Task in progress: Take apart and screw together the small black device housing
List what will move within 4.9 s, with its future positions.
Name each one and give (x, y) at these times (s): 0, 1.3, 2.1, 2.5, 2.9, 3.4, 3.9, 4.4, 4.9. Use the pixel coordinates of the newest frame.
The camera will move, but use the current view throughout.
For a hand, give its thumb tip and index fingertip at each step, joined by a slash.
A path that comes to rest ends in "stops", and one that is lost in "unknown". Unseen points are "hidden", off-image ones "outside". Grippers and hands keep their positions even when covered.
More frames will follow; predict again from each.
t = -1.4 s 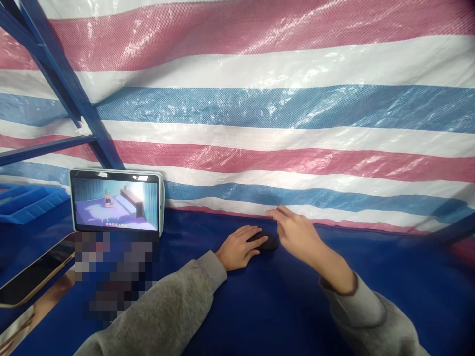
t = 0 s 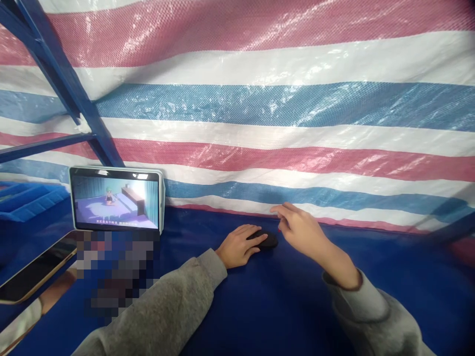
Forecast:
small screwdriver with clear and red handle: hidden hidden (273, 249) (262, 271) (262, 282) stops
black mouse top shell: hidden hidden (262, 241) (258, 237) (256, 235) (260, 241) (263, 237) (260, 230) (260, 230)
black mouse base: (264, 240) (264, 239) (261, 235) (258, 242) (259, 244) (260, 246) (260, 248) (260, 253) (260, 253)
left hand: (260, 249)/(268, 237) (260, 249)/(269, 237) (254, 249)/(266, 230) (255, 245)/(259, 227) (258, 238)/(259, 229) (260, 256)/(262, 230) (258, 256)/(260, 226) (249, 228)/(252, 216) (255, 249)/(254, 243)
right hand: (285, 219)/(272, 213) (278, 216)/(270, 210) (281, 240)/(269, 231) (275, 272)/(262, 270) (266, 256)/(258, 248) (265, 251)/(261, 234) (268, 242)/(265, 229) (274, 235)/(269, 222) (273, 236)/(267, 229)

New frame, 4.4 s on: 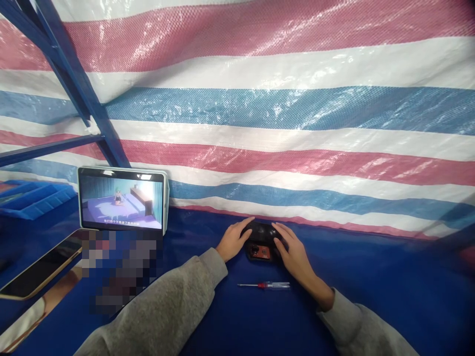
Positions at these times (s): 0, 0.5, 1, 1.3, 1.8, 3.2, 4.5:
small green and brown circuit board: (260, 251) (260, 251) (268, 239) (269, 238) (269, 237) stops
left hand: (252, 230)/(255, 218) (258, 251)/(257, 245) (261, 243)/(264, 234) (262, 244)/(266, 231) (259, 240)/(267, 229) stops
right hand: (277, 238)/(271, 225) (276, 239)/(270, 231) (271, 246)/(267, 232) (270, 245)/(269, 231) (273, 243)/(274, 229) (275, 242)/(274, 247) (275, 244)/(277, 231)

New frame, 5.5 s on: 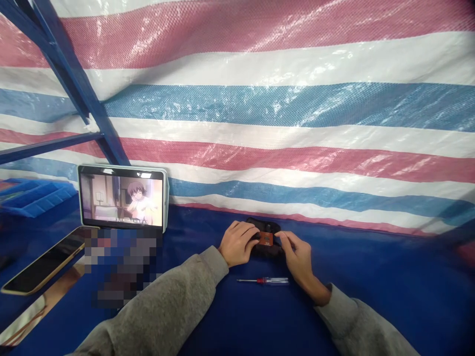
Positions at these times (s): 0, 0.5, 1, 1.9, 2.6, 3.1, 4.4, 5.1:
black mouse top shell: (263, 225) (263, 225) (263, 225) (263, 225) (264, 228) (269, 229) (263, 241) (263, 241)
left hand: (258, 240)/(260, 233) (257, 244)/(258, 239) (257, 244)/(259, 238) (258, 245)/(259, 239) (256, 246)/(258, 240) (262, 243)/(259, 217) (261, 257)/(262, 219) (262, 256)/(264, 224)
right hand: (282, 236)/(275, 238) (283, 235)/(276, 238) (282, 235)/(276, 239) (284, 234)/(277, 238) (277, 235)/(275, 235) (284, 221)/(282, 226) (270, 251)/(259, 234) (269, 252)/(260, 235)

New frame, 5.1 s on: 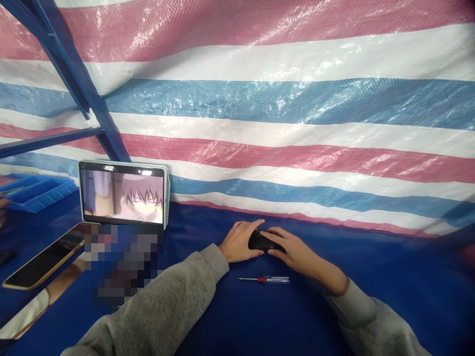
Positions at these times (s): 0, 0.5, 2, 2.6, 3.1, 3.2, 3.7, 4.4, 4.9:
small screwdriver with clear and red handle: (265, 280) (265, 280) (271, 215) (271, 216) (286, 216) (285, 217) (282, 218) (282, 224) (285, 224)
black mouse base: (266, 248) (266, 245) (262, 238) (262, 237) (263, 238) (263, 238) (263, 237) (267, 239) (268, 240)
left hand: (263, 254)/(266, 222) (265, 246)/(269, 230) (252, 225)/(253, 222) (261, 234)/(259, 223) (259, 245)/(269, 233) (259, 245)/(269, 233) (259, 246)/(269, 233) (262, 249)/(271, 235) (263, 249)/(273, 236)
right hand: (271, 251)/(261, 233) (271, 237)/(266, 231) (283, 211)/(281, 212) (285, 207)/(284, 208) (286, 204)/(289, 207) (284, 204)/(286, 209) (281, 207)/(284, 212) (283, 211)/(286, 219) (287, 213)/(284, 217)

